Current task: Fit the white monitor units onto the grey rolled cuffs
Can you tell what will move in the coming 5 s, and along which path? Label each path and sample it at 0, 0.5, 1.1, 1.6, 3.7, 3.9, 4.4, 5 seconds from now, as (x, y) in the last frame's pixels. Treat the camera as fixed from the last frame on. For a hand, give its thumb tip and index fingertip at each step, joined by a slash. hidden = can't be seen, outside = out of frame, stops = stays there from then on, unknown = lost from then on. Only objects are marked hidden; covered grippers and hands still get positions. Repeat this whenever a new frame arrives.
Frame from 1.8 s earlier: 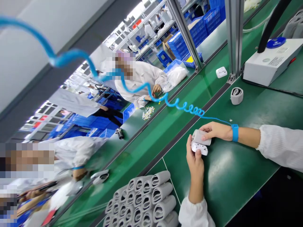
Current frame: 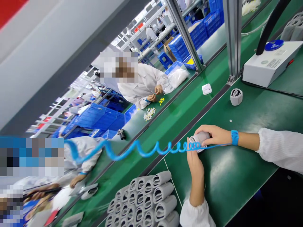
white monitor unit: (193, 143) (194, 140) (198, 139) (201, 139) (131, 125) (119, 144) stops
grey rolled cuff: (201, 140) (200, 145) (202, 146) (204, 147) (133, 131) (123, 148) stops
white monitor unit: (207, 89) (207, 89) (207, 89) (207, 89) (207, 89) (207, 89) (207, 89) (140, 148)
left hand: (192, 146)/(190, 137) (198, 144)/(196, 141) (199, 146)/(196, 141) (201, 148)/(197, 141) (194, 143)/(188, 134) stops
right hand: (201, 145)/(195, 137) (203, 152)/(192, 146) (200, 141)/(193, 136) (205, 145)/(196, 138) (169, 98)/(169, 93) (172, 117)/(173, 105) (171, 108)/(179, 95) (164, 125)/(162, 114)

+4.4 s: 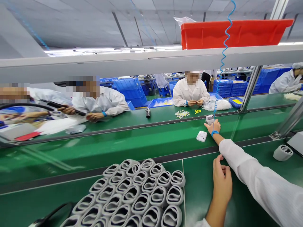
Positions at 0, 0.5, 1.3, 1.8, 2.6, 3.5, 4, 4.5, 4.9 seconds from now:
white monitor unit: (202, 136) (193, 138) (222, 163) (253, 172) (252, 169) (248, 173) (247, 176) (247, 178) (247, 179)
grey rolled cuff: (283, 153) (283, 153) (283, 153) (283, 153) (255, 161) (252, 169) (252, 173) (251, 175) (253, 176)
left hand: (227, 168)/(223, 156) (227, 168)/(224, 156) (210, 155)/(208, 150) (218, 157)/(211, 149) (220, 161)/(226, 155) (243, 176)/(238, 164) (248, 180)/(246, 170) (248, 183)/(246, 173) (249, 185)/(247, 174)
right hand: (205, 124)/(217, 119) (195, 133)/(198, 124) (214, 164)/(210, 148) (274, 145)/(280, 135) (259, 160)/(247, 150) (258, 169)/(241, 158) (253, 187)/(238, 163) (252, 188)/(238, 158) (255, 190)/(240, 155)

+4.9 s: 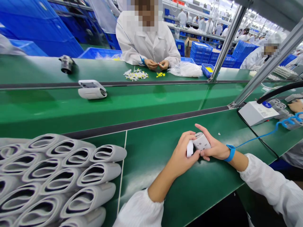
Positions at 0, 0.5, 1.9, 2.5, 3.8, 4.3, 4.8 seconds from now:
white monitor unit: (190, 148) (190, 148) (190, 144) (191, 145) (187, 136) stops
left hand: (197, 151)/(197, 142) (196, 151)/(196, 145) (182, 140)/(191, 133) (184, 141)/(191, 133) (192, 139)/(193, 134) (192, 141)/(193, 135) (193, 143)/(192, 137)
right hand: (199, 155)/(196, 125) (199, 156)/(196, 123) (200, 141)/(195, 133) (197, 144)/(195, 134) (198, 148)/(194, 136) (199, 148)/(194, 137) (205, 151)/(196, 135)

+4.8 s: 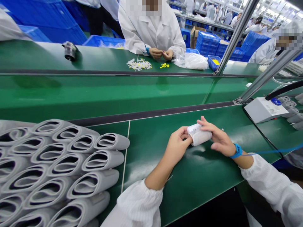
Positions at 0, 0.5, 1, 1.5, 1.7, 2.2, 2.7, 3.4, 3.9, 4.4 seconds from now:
white monitor unit: (194, 129) (200, 131) (202, 135) (200, 137) (194, 146) (178, 147) (132, 126) (172, 73) (168, 82) (168, 82)
grey rolled cuff: (201, 137) (200, 142) (202, 146) (204, 143) (203, 147) (196, 142) (146, 124) (162, 76) (218, 92) (218, 92)
white monitor unit: (249, 84) (249, 84) (249, 84) (249, 84) (249, 84) (249, 84) (249, 84) (249, 84) (224, 84) (215, 87)
left hand: (196, 137)/(195, 131) (197, 139)/(197, 131) (198, 143)/(200, 134) (194, 138)/(199, 131) (195, 137)/(200, 129) (194, 133)/(196, 125) (178, 123)/(169, 112) (188, 130)/(192, 124) (189, 130)/(193, 129) (201, 138)/(204, 142)
right hand: (208, 146)/(200, 129) (204, 135)/(197, 128) (202, 144)/(197, 131) (202, 139)/(198, 127) (203, 138)/(198, 126) (205, 129)/(201, 125) (180, 109)/(181, 100) (187, 83)/(184, 76) (214, 92)/(222, 87) (212, 85)/(219, 95)

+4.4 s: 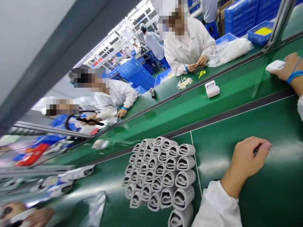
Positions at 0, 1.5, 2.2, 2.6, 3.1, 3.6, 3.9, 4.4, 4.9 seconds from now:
white monitor unit: (276, 66) (263, 162) (258, 157) (258, 157) (247, 140) (249, 132) (250, 130) (243, 135) (243, 137)
grey rolled cuff: hidden (218, 155) (235, 137) (241, 119) (259, 113) (257, 114) (253, 113) (258, 124) (257, 128)
grey rolled cuff: hidden (205, 166) (216, 147) stops
left hand: (268, 144)/(275, 149) (218, 167)/(211, 156) (232, 148)/(224, 138) (246, 159)/(238, 147) (255, 150)/(239, 130) (257, 138)/(238, 122) (260, 137)/(235, 118) (242, 131)/(229, 117) (241, 131)/(228, 116)
right hand: (268, 63)/(283, 71) (241, 161)/(229, 146) (235, 145)/(230, 135) (239, 110)/(233, 115) (263, 98)/(247, 110) (258, 101)/(247, 110) (253, 103)/(245, 108) (262, 122)/(248, 122) (260, 129)/(248, 126)

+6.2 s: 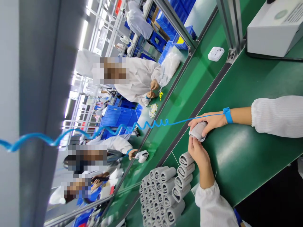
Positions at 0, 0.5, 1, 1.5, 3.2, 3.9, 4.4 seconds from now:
white monitor unit: (193, 134) (197, 137) (197, 134) (203, 132) (202, 132) (179, 104) (174, 82)
grey rolled cuff: (199, 131) (203, 133) (203, 137) (209, 138) (208, 136) (186, 109) (178, 86)
left hand: (194, 135)/(194, 129) (203, 134)/(199, 129) (204, 136)/(199, 130) (209, 137)/(203, 128) (208, 136)/(202, 127) (195, 134)/(187, 129) (201, 132)/(198, 125)
right hand: (203, 138)/(192, 132) (210, 142)/(192, 137) (201, 131)/(193, 131) (211, 138)/(199, 139) (207, 134)/(195, 132) (179, 104)/(180, 102) (174, 84)/(168, 80)

